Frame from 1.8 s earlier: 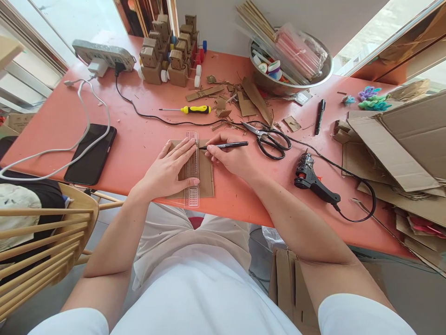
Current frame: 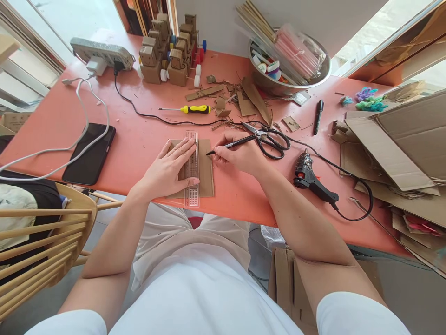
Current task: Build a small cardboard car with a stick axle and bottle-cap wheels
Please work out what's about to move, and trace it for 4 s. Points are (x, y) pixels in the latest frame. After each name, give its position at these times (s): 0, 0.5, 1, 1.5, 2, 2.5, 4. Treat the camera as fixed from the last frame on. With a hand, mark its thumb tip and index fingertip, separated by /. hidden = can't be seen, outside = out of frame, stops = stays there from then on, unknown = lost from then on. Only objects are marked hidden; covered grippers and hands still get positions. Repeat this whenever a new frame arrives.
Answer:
rectangular brown cardboard piece: (190, 168) (190, 168) (190, 168) (190, 168) (190, 168) (190, 168) (173, 164)
clear plastic ruler: (192, 169) (192, 169) (192, 169) (192, 169) (192, 169) (192, 169) (160, 166)
black pen: (231, 144) (231, 148) (227, 144) (246, 130) (228, 142) (228, 141) (275, 122)
left hand: (194, 177)/(196, 146) (193, 177)/(197, 146) (194, 178)/(197, 146) (193, 175)/(198, 146) (194, 177)/(196, 147) (194, 177)/(196, 147) (155, 163)/(159, 134)
right hand: (209, 150)/(217, 152) (211, 155)/(216, 156) (199, 144)/(217, 154) (222, 127)/(231, 135) (209, 145)/(208, 149) (210, 143)/(209, 147) (252, 104)/(236, 126)

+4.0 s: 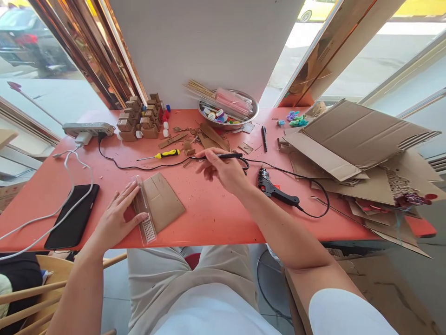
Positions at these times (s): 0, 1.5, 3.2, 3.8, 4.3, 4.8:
rectangular brown cardboard piece: (155, 205) (156, 210) (176, 159) (190, 151) (188, 144) (180, 142)
clear plastic ruler: (142, 209) (124, 209) hidden hidden hidden hidden
black pen: (222, 156) (202, 173) (230, 144) (223, 161) (218, 162) (253, 142)
left hand: (139, 208)/(140, 181) (165, 207)/(175, 205) (160, 150)/(156, 143) (169, 144)/(169, 143) (185, 151)/(183, 146) (180, 144)/(177, 141)
right hand: (198, 150)/(197, 163) (193, 174)/(187, 171) (229, 128)/(207, 145) (202, 152)/(209, 160) (205, 154)/(207, 153) (252, 146)/(243, 134)

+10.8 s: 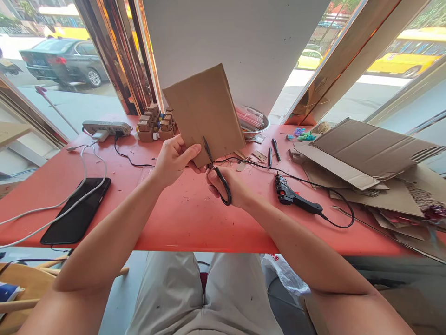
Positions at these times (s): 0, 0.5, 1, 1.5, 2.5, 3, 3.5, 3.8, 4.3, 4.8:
rectangular brown cardboard piece: (204, 115) (202, 117) (203, 123) (200, 125) (191, 123) (193, 126) (191, 123) (191, 123) (199, 127) (198, 127)
black-handled scissors: (215, 170) (214, 169) (216, 172) (215, 171) (205, 173) (206, 171) stops
left hand: (208, 148)/(194, 151) (205, 137)/(192, 149) (206, 141)/(195, 159) (197, 134)/(193, 151) (176, 127)/(182, 138) (186, 129)/(179, 154) (183, 128)/(179, 152) (183, 128)/(178, 151) (193, 132)/(183, 157) (192, 130)/(183, 153)
right hand: (196, 169)/(213, 185) (193, 169)/(214, 185) (195, 169)/(219, 190) (191, 168)/(217, 188) (192, 175)/(201, 186) (197, 175)/(202, 184) (197, 174)/(205, 184) (193, 176)/(206, 185) (201, 172)/(209, 186) (198, 172)/(212, 185)

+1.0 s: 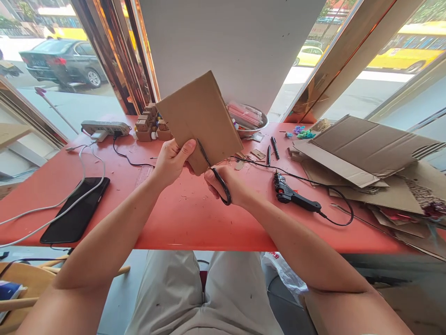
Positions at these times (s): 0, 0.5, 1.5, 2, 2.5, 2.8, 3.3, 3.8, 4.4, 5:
rectangular brown cardboard piece: (199, 122) (197, 124) (188, 122) (189, 125) (187, 121) (187, 122) (195, 126) (194, 126) (197, 129) (194, 135)
black-handled scissors: (213, 171) (213, 169) (202, 172) (203, 169) (202, 169) (201, 170) (204, 166) (203, 168) (206, 165) (202, 168)
left hand: (202, 139)/(192, 159) (194, 133)/(191, 150) (173, 126)/(180, 137) (182, 128)/(177, 153) (178, 127)/(176, 151) (178, 127)/(175, 151) (188, 131)/(180, 156) (187, 129)/(181, 152) (194, 131)/(181, 160) (183, 128)/(176, 154)
right hand: (191, 168)/(217, 189) (188, 167)/(215, 186) (189, 174)/(199, 185) (193, 174)/(199, 183) (193, 173)/(203, 183) (190, 174)/(204, 184) (197, 170)/(207, 185) (194, 171)/(209, 184) (199, 171)/(211, 181) (196, 172)/(208, 185)

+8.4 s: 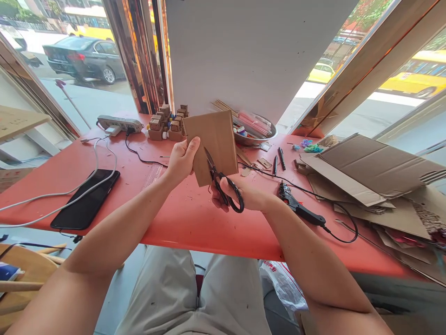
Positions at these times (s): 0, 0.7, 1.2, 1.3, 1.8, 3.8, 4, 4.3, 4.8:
rectangular brown cardboard piece: (211, 146) (217, 149) (215, 153) (215, 152) (214, 151) (220, 157) (220, 156) (221, 157) (197, 122)
black-handled scissors: (218, 178) (220, 173) (218, 175) (220, 175) (219, 175) hidden (221, 173) (223, 173) (227, 172)
left hand: (206, 131)/(193, 156) (214, 139)/(195, 163) (211, 134)/(193, 160) (212, 134)/(193, 161) (212, 136)/(191, 161) (221, 143)/(195, 167) (223, 145)/(198, 169) (206, 132)/(192, 156) (174, 110)/(164, 128)
right hand: (221, 178)/(223, 196) (223, 176)/(213, 190) stops

